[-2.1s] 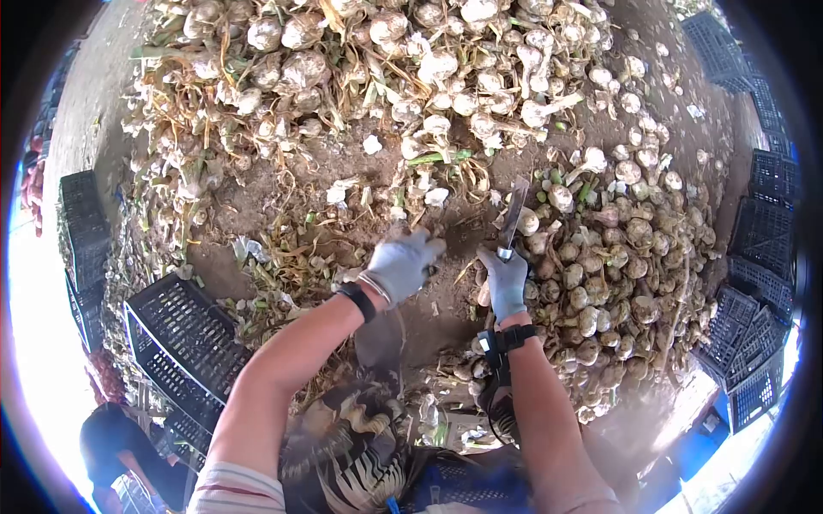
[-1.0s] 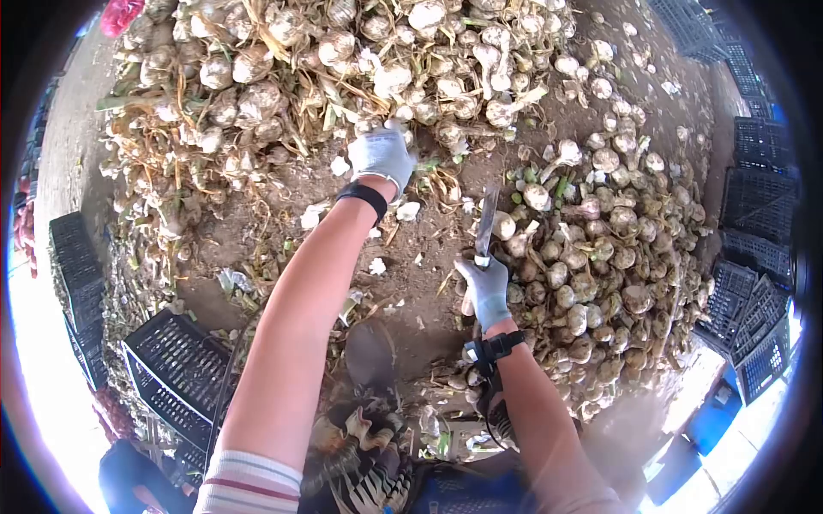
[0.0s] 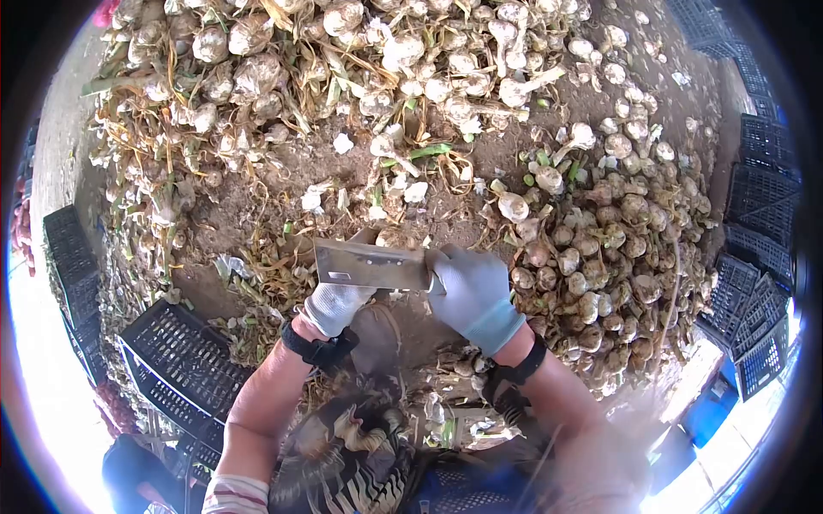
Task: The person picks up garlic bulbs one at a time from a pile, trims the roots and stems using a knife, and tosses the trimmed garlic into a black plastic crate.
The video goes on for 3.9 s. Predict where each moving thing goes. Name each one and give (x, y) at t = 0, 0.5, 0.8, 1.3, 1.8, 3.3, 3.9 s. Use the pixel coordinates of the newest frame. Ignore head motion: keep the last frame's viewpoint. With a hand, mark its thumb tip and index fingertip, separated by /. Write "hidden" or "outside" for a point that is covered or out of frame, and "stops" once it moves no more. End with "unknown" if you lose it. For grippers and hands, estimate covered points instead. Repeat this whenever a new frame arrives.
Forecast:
cleaver knife: (375, 266) (391, 226) (417, 233) (490, 181) (439, 199) (533, 198) (550, 193)
garlic bulb: (396, 240) (387, 254) (375, 244) hidden hidden hidden hidden
garlic bulb: (383, 145) (383, 145) (383, 145) (385, 146) (413, 218) hidden hidden
garlic bulb: (459, 111) (459, 111) (459, 111) (459, 111) (459, 111) (457, 147) (458, 190)
left hand: (383, 267)/(381, 236) (395, 281)/(402, 241) (386, 278)/(402, 266) (397, 162)/(383, 148) (414, 243)/(413, 215) (442, 144)/(458, 135) (465, 214)/(460, 170)
right hand: (438, 275)/(431, 263) (432, 262)/(433, 246) (443, 267)/(442, 260) (455, 228)/(455, 224) (434, 231)/(435, 205) (485, 233)/(487, 226) (488, 229)/(489, 215)

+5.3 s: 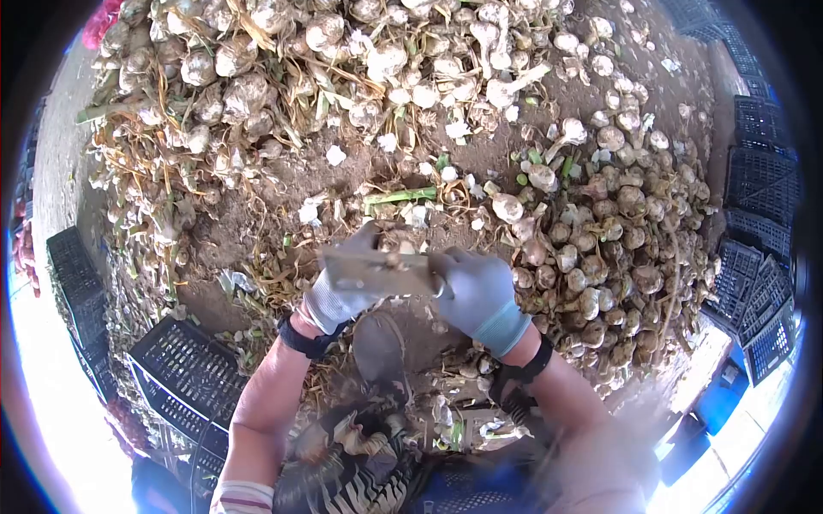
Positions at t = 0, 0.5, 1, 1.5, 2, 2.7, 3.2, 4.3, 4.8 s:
cleaver knife: (381, 272) (441, 226) (446, 213) (499, 188) (502, 176) (530, 206) (491, 196) (362, 287) (376, 244)
garlic bulb: (396, 244) (396, 276) hidden hidden hidden hidden hidden hidden hidden
garlic bulb: hidden hidden hidden hidden hidden hidden (422, 236) (367, 260) (368, 274)
left hand: (388, 279)/(393, 246) (406, 311)/(401, 267) (496, 308)/(537, 280) (325, 319)/(326, 289) outside (367, 232)/(359, 185) (374, 250)/(368, 229) (366, 308)/(357, 260) (368, 303)/(390, 279)
right hand: (438, 277)/(434, 266) (462, 255)/(464, 251) (458, 256)/(445, 245) (464, 228)/(467, 224) (469, 221)/(474, 213) (493, 245)/(494, 235) (443, 228)/(433, 215) (413, 289)/(408, 275) (406, 280)/(409, 265)

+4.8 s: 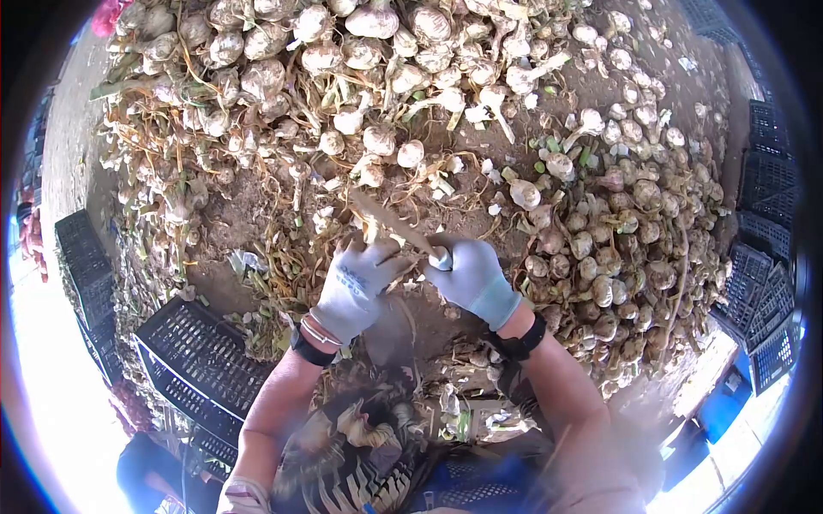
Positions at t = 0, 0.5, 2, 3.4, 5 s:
cleaver knife: (392, 224) (447, 226) (358, 284) (493, 188) (446, 216)
garlic bulb: (383, 254) (384, 217) hidden hidden hidden
garlic bulb: (370, 171) (370, 171) (370, 171) (372, 175) (569, 274)
left hand: (382, 284)/(406, 260) (407, 254)/(395, 195) (351, 283)/(359, 251) (373, 191)/(350, 164) (504, 274)/(511, 216)
right hand: (422, 261)/(426, 246) (431, 272)/(432, 268) (417, 288)/(415, 279) (460, 237)/(459, 233) (453, 263)/(452, 256)

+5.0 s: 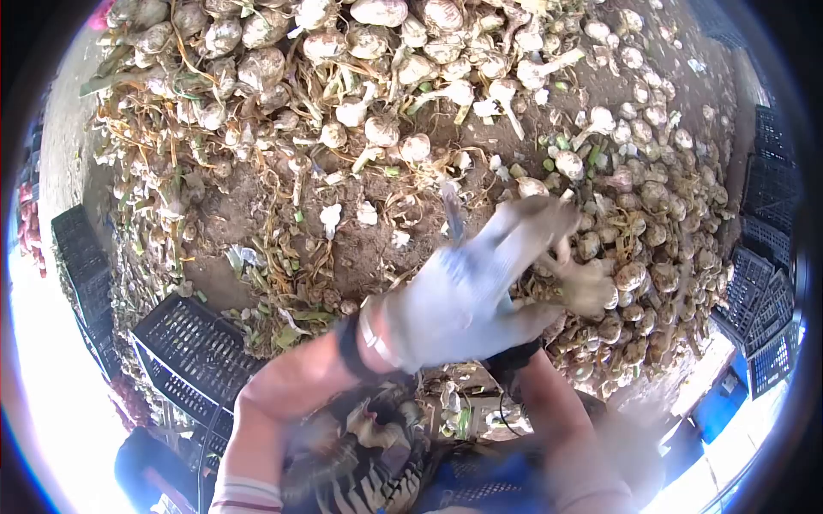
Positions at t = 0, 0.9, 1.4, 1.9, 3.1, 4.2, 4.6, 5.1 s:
cleaver knife: (453, 213) (393, 247) (435, 214) (461, 211) (380, 241) (482, 182) (476, 138) (384, 220)
garlic bulb: (415, 148) (416, 217) (404, 245) (367, 212) hidden hidden hidden hidden
garlic bulb: (382, 130) (382, 130) (382, 130) (382, 130) (390, 212) hidden hidden hidden
garlic bulb: (333, 135) (333, 135) (333, 135) (333, 135) (333, 135) (333, 135) (409, 178) (401, 201)
left hand: (518, 282)/(527, 222) (410, 255)/(406, 226) (417, 280)/(413, 227) (384, 245)/(398, 227) (387, 252)/(368, 203) (344, 149)/(309, 128) (402, 212)/(402, 185) (389, 232)/(386, 204)
right hand: (459, 263)/(458, 255) (457, 257)/(456, 243) (476, 247)/(474, 238) (463, 262)/(464, 253) (445, 247)/(437, 238) (463, 233)/(466, 225) (427, 193)/(428, 181) (436, 240)/(437, 231)

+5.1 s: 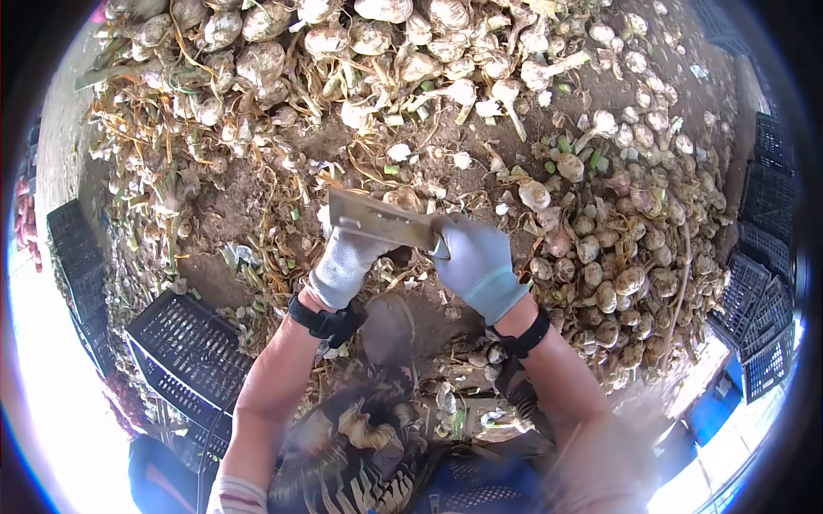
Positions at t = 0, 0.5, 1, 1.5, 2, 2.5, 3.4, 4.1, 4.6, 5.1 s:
cleaver knife: (383, 221) (378, 238) (412, 220) (471, 185) (458, 186) (472, 201) (496, 167) (358, 249) (410, 201) (448, 246)
garlic bulb: (401, 202) (400, 211) (381, 230) hidden hidden hidden hidden hidden hidden hidden
small garlic bulb: hidden hidden hidden (288, 160) (339, 280) (221, 367) hidden hidden hidden hidden
garlic bulb: (355, 113) (355, 113) (355, 113) (355, 113) (355, 113) (355, 113) (322, 161) (374, 220) (390, 246) (473, 198)
left hand: (388, 233)/(385, 204) (377, 245)/(374, 207) (376, 257)/(398, 249) (299, 167)/(272, 159) (351, 299)/(345, 266) (195, 366)/(189, 354) (329, 178)/(309, 146) (364, 256)/(358, 207) (396, 261)/(404, 225) (460, 219)/(493, 196)
right hand: (437, 242)/(437, 233) (438, 250)/(438, 238) (440, 245)/(441, 236) (448, 240)/(450, 235) (438, 248)/(438, 238) (443, 268)/(443, 258) (464, 215)/(463, 209) (425, 258)/(419, 246) (430, 252)/(432, 235) (430, 275)/(431, 278)

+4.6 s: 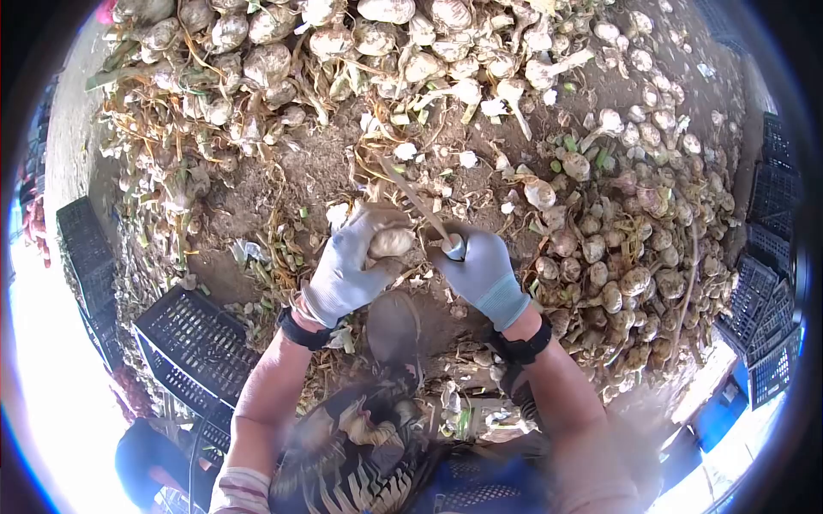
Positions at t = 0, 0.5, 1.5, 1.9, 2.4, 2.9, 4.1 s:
cleaver knife: (414, 199) (453, 244) (390, 202) (373, 239) (421, 208) (510, 217) (463, 203)
garlic bulb: (392, 242) (471, 195) hidden hidden hidden hidden hidden
garlic bulb: (467, 91) (467, 91) (467, 91) (467, 91) (467, 91) hidden (419, 268)
left hand: (399, 257)/(407, 222) (461, 216)/(493, 193) (401, 227)/(401, 198) (388, 242)/(384, 213) (397, 264)/(406, 248) (480, 207)/(510, 150) (426, 293)/(430, 246)
right hand: (434, 250)/(436, 233) (435, 272)/(436, 276) (424, 234)/(427, 215) (434, 251)/(434, 242) (439, 247)/(438, 232) (477, 257)/(479, 252) (498, 234)/(497, 235)

